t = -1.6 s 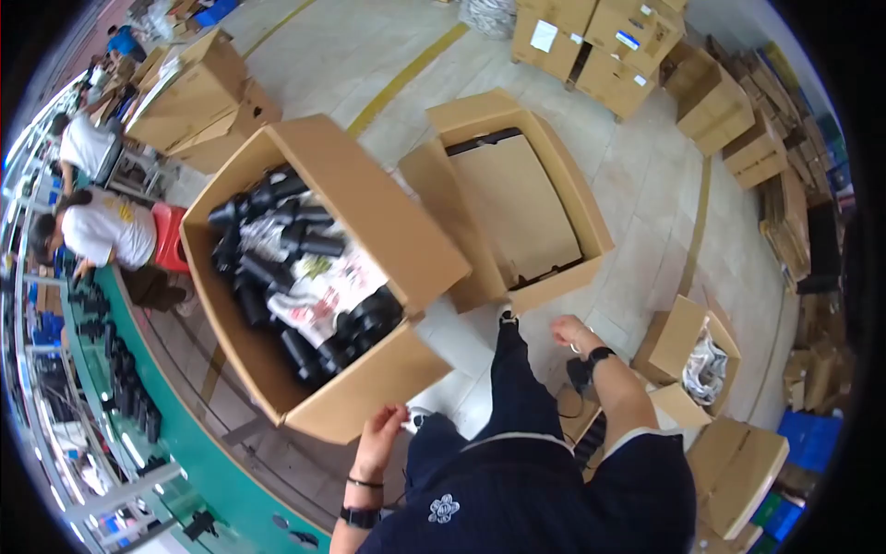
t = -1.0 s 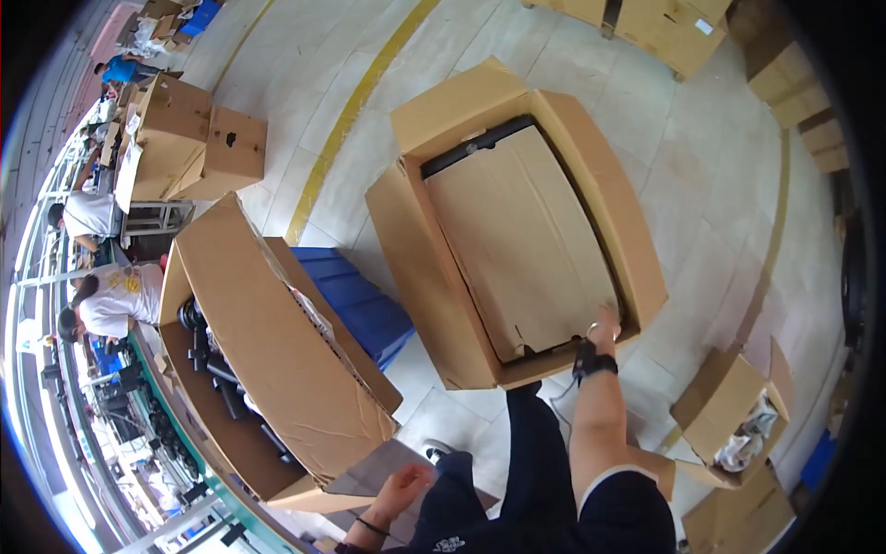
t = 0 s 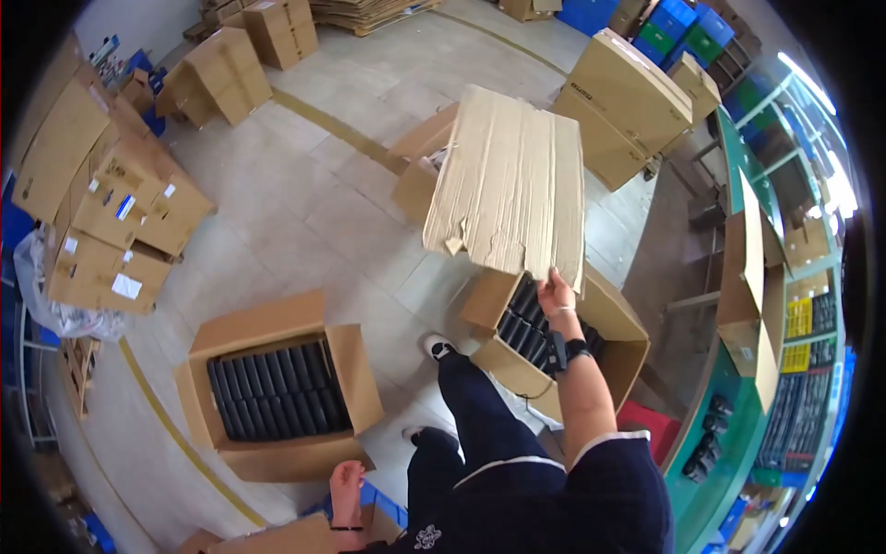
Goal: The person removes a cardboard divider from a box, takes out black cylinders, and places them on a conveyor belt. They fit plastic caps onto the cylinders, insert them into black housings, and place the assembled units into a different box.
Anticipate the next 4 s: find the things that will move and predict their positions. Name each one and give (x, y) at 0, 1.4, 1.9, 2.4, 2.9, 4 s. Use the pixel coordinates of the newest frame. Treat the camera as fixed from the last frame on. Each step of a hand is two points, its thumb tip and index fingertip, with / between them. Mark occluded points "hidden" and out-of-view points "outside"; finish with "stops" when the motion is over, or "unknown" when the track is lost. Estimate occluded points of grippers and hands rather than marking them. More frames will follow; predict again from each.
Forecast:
bunch of black cylinders: (299, 368) (299, 368) (297, 363) (285, 369) (295, 368) (295, 422)
left hand: (357, 464)/(360, 464) (332, 386)/(339, 382) (334, 348)/(353, 340) (307, 361)/(319, 360) (304, 368)/(314, 365) (300, 430)/(305, 413)
right hand: (552, 267)/(549, 263) (309, 364)/(305, 363) (278, 365)/(265, 369) (277, 359)/(267, 372) (290, 355)/(284, 363) (279, 407)/(291, 406)

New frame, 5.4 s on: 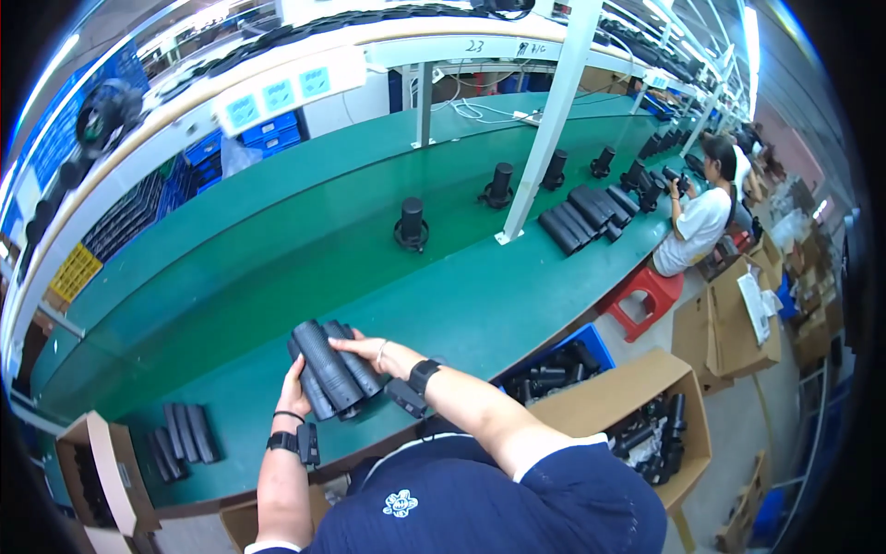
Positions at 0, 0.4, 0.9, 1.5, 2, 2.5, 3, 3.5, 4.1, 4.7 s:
bunch of black cylinders: (334, 368) (327, 359) (344, 360) (353, 359) hidden hidden hidden hidden hidden hidden
black cylinder: hidden hidden (311, 386) (306, 385) (278, 379) (277, 389) (274, 381) (276, 383) (256, 392) (253, 388)
round black plastic cap: hidden hidden hidden hidden hidden hidden hidden hidden (425, 360) (400, 377)
left hand: (298, 353)/(318, 352) (293, 354)/(311, 354) (308, 371)/(311, 365) (308, 369)/(299, 363) (292, 387)/(276, 367) (280, 389)/(273, 375) (286, 388)/(264, 368) (289, 390)/(267, 368) (260, 385)/(242, 375) (261, 382)/(243, 370)
right hand: (332, 339)/(341, 331) (326, 328)/(335, 322) (360, 317)/(358, 331) (392, 323)/(401, 297) (287, 359)/(282, 356) (280, 381)/(270, 373) (277, 393)/(264, 363) (285, 386)/(266, 348) (411, 334)/(408, 334) (419, 384)/(409, 360)

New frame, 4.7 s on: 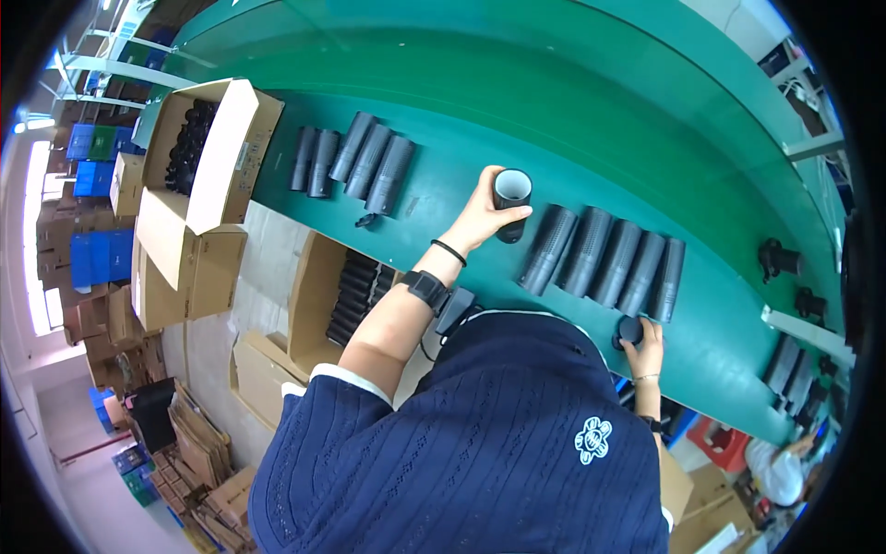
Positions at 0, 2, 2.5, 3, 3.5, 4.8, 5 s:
black cylinder: (511, 204) (514, 239) (494, 240) (492, 240) (491, 239) (493, 231) (491, 227)
round black plastic cap: (630, 330) (551, 227) (545, 239) (544, 239) (536, 238) (519, 233) (515, 232)
left hand: (530, 210)/(513, 171) (546, 264)/(548, 215) (556, 267)/(548, 219) (557, 263)/(549, 222) (552, 257)/(544, 220) (540, 250)/(530, 196) (533, 247)/(525, 191)
right hand: (628, 344)/(645, 319) (571, 249)/(567, 203) (561, 261)/(550, 225) (563, 260)/(549, 227) (556, 258)/(539, 226) (532, 229)/(522, 218) (531, 224)/(520, 218)

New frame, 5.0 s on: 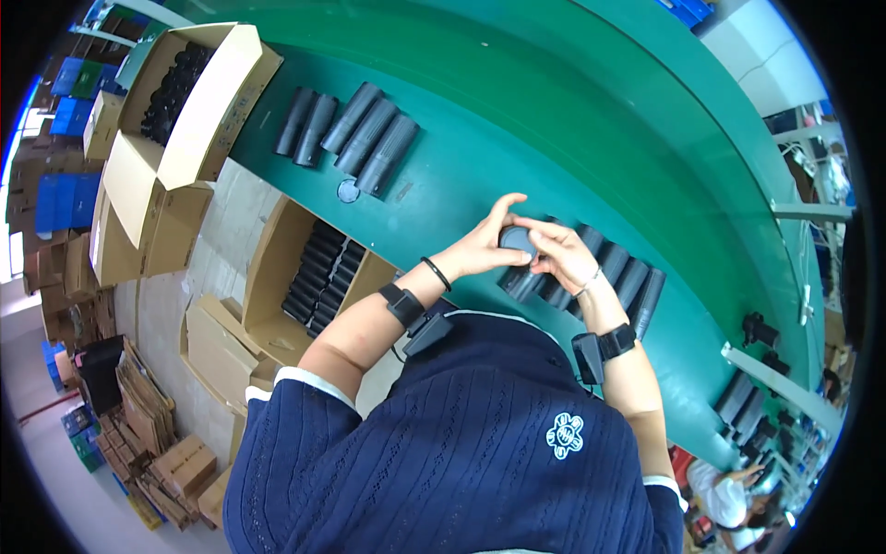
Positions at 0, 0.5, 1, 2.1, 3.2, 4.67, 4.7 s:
black cylinder: (516, 242) (551, 220) (704, 221) (738, 283) stops
black cylinder: (521, 280) (521, 280) (530, 258) (536, 231) (529, 234) (528, 231) (527, 226)
left hand: (532, 259)/(531, 201) (549, 277)/(567, 217) (561, 246)/(542, 202) (551, 247)/(552, 214) (546, 222)/(548, 203) (533, 211)/(534, 196) (533, 204)/(533, 191)
right hand: (532, 235)/(519, 226) (528, 245)/(549, 191) (684, 231)/(705, 231) (567, 231)/(556, 219) (554, 217)/(545, 201) (516, 262)/(539, 208) (519, 256)/(545, 205)

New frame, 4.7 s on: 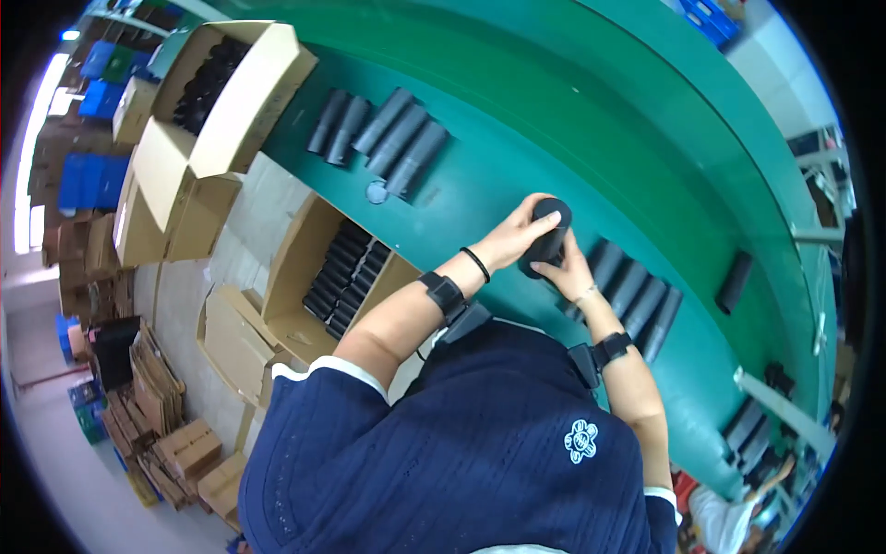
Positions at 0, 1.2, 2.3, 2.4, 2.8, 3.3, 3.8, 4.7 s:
black cylinder: (545, 237) (724, 249) stops
black cylinder: (602, 266) (602, 266) (586, 303) (588, 307) (607, 266) (685, 210) (733, 260) (733, 260)
black cylinder: (626, 288) (626, 288) (626, 288) (626, 288) (626, 288) (618, 295) (612, 280) (655, 178)
round black plastic cap: (377, 191) (527, 272) (587, 300) (587, 304) (607, 227) hidden hidden hidden
left hand: (551, 214)/(552, 202) (519, 290)/(520, 255) (576, 315)/(592, 278) (580, 316)/(593, 281) (597, 227)/(607, 224) (609, 295)/(616, 237) (576, 294)/(600, 258) (562, 219)/(565, 220)
right hand: (536, 266)/(564, 216) (625, 329)/(621, 310) (598, 300)/(592, 279) (599, 303)/(593, 283) (577, 295)/(613, 255) (667, 224)/(691, 222) (611, 278)/(604, 260) (628, 191)/(652, 184)

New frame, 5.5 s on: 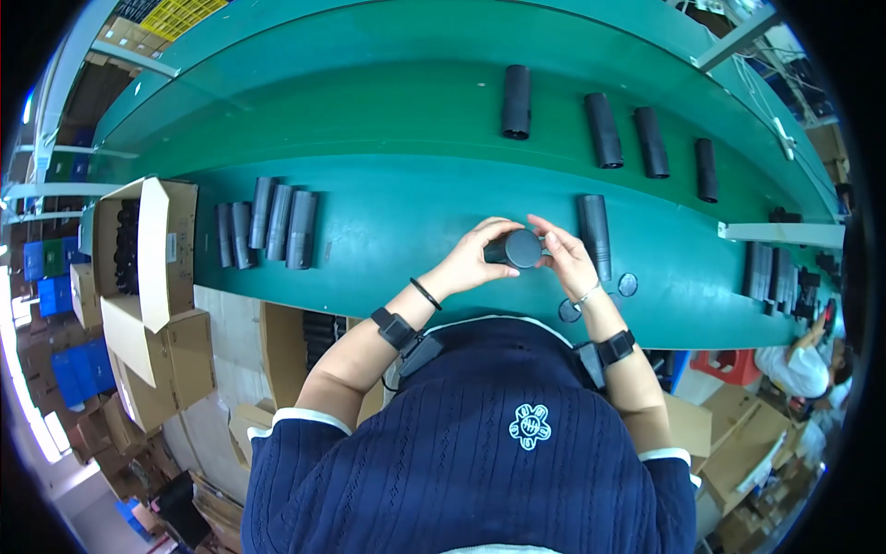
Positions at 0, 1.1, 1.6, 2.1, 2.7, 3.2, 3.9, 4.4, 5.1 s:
black cylinder: (512, 249) (453, 236) (447, 232) (468, 254) (460, 255) (449, 254) (441, 265) (435, 264) (453, 233)
left hand: (518, 268)/(519, 221) (461, 204)/(471, 193) (463, 206)/(461, 190) (504, 262)/(486, 227) (492, 243)/(482, 216) (471, 235)/(468, 215) (473, 277)/(461, 234) (468, 273)/(457, 230) (474, 253)/(465, 204)
right hand: (543, 237)/(535, 218) (484, 206)/(472, 193) (478, 203)/(471, 194) (513, 235)/(504, 221) (501, 235)/(492, 215) (482, 235)/(473, 210) (465, 278)/(461, 231) (470, 281)/(471, 224) (484, 266)/(481, 221)

